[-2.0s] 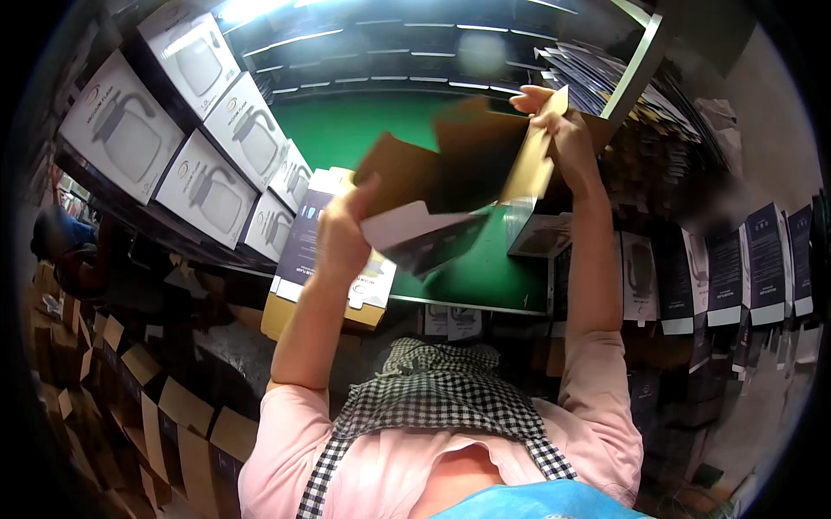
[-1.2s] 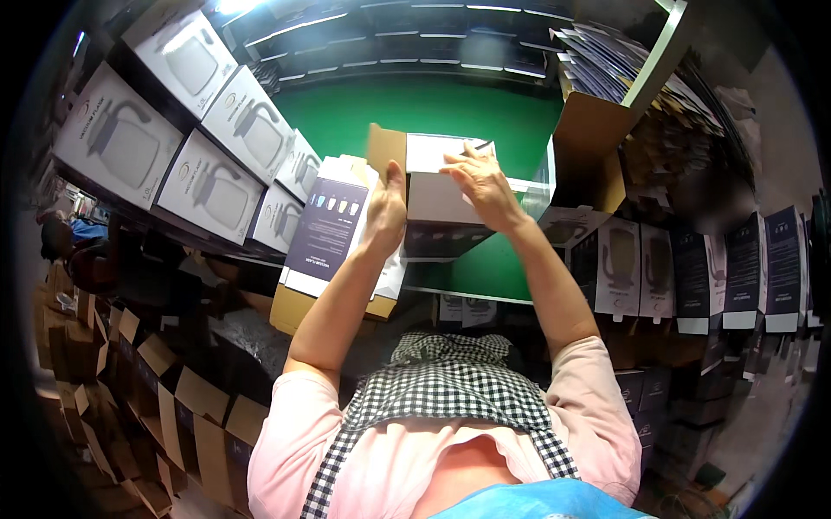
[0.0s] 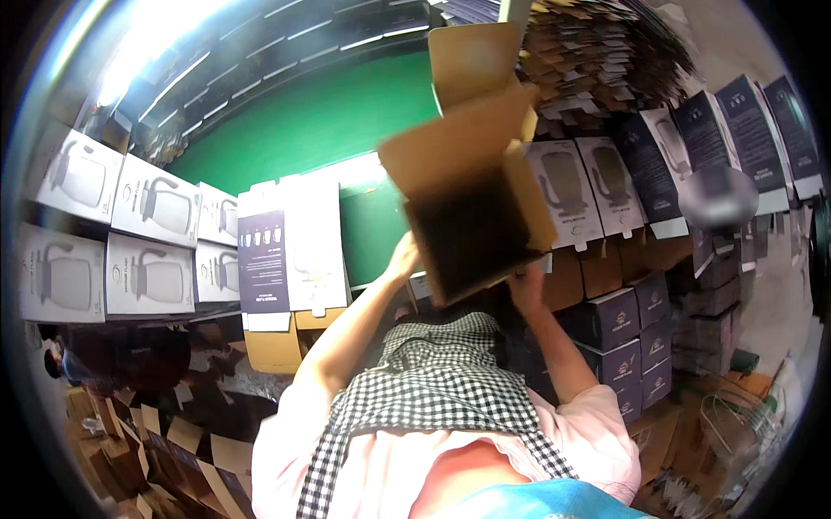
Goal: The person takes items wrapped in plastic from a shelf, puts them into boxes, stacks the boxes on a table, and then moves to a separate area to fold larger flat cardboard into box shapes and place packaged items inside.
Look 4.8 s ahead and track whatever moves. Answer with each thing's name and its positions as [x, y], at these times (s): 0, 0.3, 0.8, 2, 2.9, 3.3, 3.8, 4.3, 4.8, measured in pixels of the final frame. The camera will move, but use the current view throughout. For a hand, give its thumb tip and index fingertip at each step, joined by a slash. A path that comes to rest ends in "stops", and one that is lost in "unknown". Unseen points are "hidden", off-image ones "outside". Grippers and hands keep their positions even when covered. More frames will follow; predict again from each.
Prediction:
vacuum flask carton: [470, 208] [503, 175] [479, 180] stops
vacuum flask carton: [292, 257] [292, 257] [288, 264] [352, 212] [325, 222] [252, 210] [330, 224] [295, 267] [331, 259]
left hand: [420, 221]/[419, 202] [455, 220]/[450, 191] [350, 248]/[330, 232] [301, 134]/[304, 128] [361, 214]/[285, 159] [213, 227]/[226, 213] [247, 176]/[250, 173] [265, 223]/[261, 212] [341, 239]/[302, 209]
right hand: [501, 271]/[512, 255] [523, 247]/[531, 236] [457, 274]/[457, 275] [262, 81]/[257, 99] [319, 26]/[301, 39] [282, 77]/[261, 80] [300, 150]/[269, 105] [336, 267]/[310, 223] [406, 227]/[403, 228]

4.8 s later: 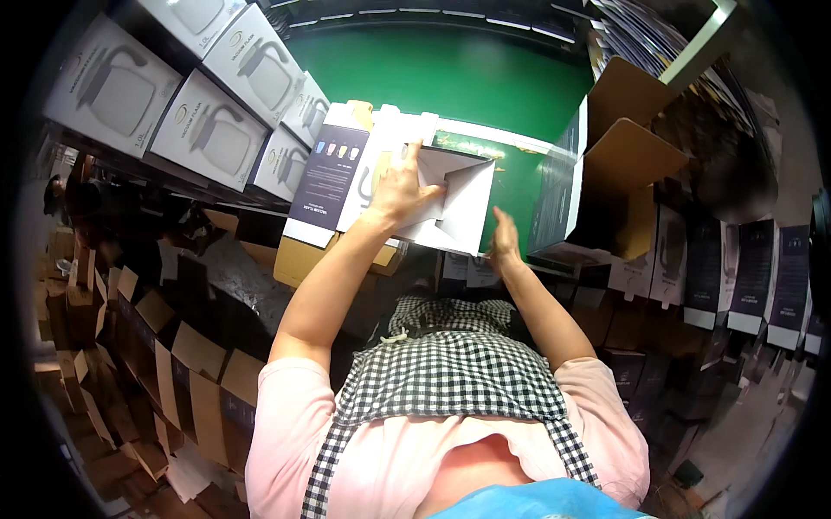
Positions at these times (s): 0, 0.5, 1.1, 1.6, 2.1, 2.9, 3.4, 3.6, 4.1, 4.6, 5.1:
vacuum flask carton: [444, 201] [478, 123] [547, 107] stops
vacuum flask carton: [344, 188] [344, 188] [357, 176] [318, 136] [470, 184] [509, 202] [433, 161] [431, 167] [448, 183] [407, 155] [545, 170]
left hand: [444, 188]/[417, 143] [390, 157]/[393, 125] [429, 190]/[402, 158] [279, 143]/[286, 131] [459, 100]/[442, 77] [435, 217]/[423, 155] [332, 119]/[358, 124] [327, 123]/[358, 111] [436, 175]/[412, 111] [321, 221]/[327, 190] [446, 192]/[431, 160]
right hand: [500, 207]/[491, 206] [473, 202]/[515, 165] [477, 219]/[486, 204] [496, 140]/[492, 129] [466, 30]/[444, 20] [545, 51]/[525, 34] [399, 167]/[452, 76] [417, 188]/[420, 151] [461, 203]/[445, 205] [429, 273]/[433, 249] [496, 277]/[520, 252]

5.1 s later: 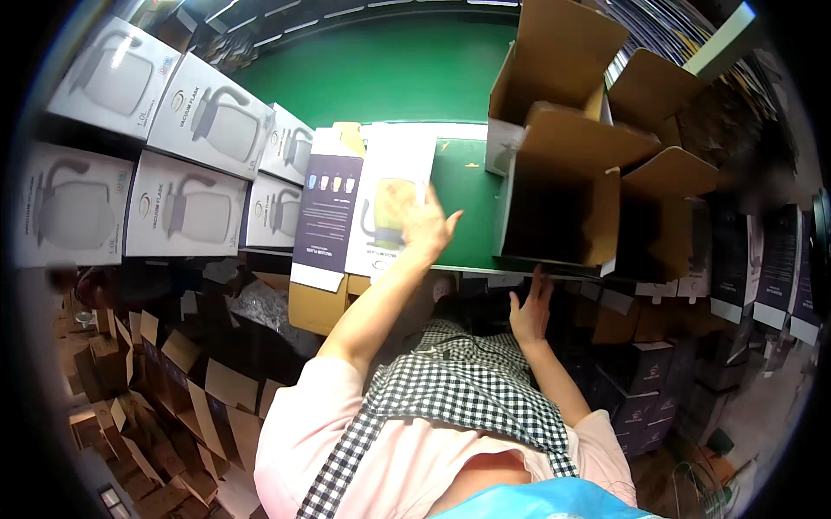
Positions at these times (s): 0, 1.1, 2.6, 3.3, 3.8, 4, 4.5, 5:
vacuum flask carton: [361, 208] [367, 260] [302, 265] [311, 369] [373, 218] [438, 171] [461, 179] [450, 190]
vacuum flask carton: hidden [365, 307] [365, 307] [365, 307] [365, 307] [365, 307] [365, 307] [290, 239]
left hand: [448, 212]/[424, 180] [283, 170]/[294, 155] [308, 245]/[247, 190] [295, 311]/[215, 290] [351, 233]/[352, 219] [389, 193]/[389, 185] [421, 209]/[425, 204] [412, 238]/[388, 214]
right hand: [515, 295]/[537, 266] [195, 116]/[196, 128] [352, 205]/[341, 208] [390, 257]/[352, 247] [447, 295]/[452, 276] [474, 291]/[481, 263] [453, 281]/[470, 248] [419, 273]/[425, 260]

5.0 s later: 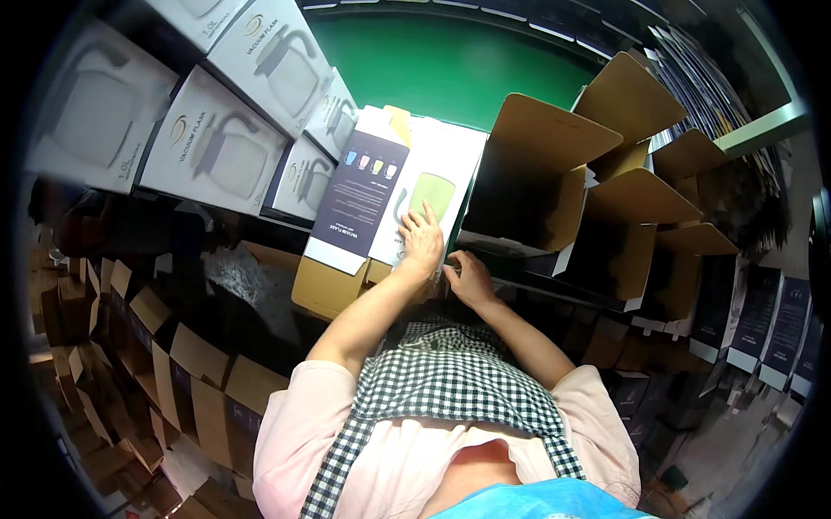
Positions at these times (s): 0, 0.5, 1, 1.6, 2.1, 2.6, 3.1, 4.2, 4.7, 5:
vacuum flask carton: [526, 188] [526, 188] [526, 188] [526, 188] [526, 188] [526, 188] [526, 188] [526, 188] [533, 184] [546, 171]
vacuum flask carton: [390, 201] [413, 266] [316, 380] [372, 334] [321, 354] [295, 358] [316, 416] [558, 415] [471, 211] [429, 166]
left hand: [441, 235]/[425, 206] [432, 224]/[421, 201] [192, 238]/[206, 228] [403, 383]/[341, 209] [278, 224]/[258, 151] [234, 210]/[228, 187] [327, 198]/[273, 150] [395, 234]/[344, 212] [434, 160]/[448, 111] [346, 200]/[346, 169]
right hand: [446, 270]/[453, 259] [461, 268]/[461, 240] [614, 54]/[563, 33] [392, 3]/outside [315, 159]/[330, 50] [319, 273]/[285, 180] [378, 175]/[381, 165] [441, 275]/[451, 224] [497, 236]/[508, 209] [505, 234]/[504, 233]

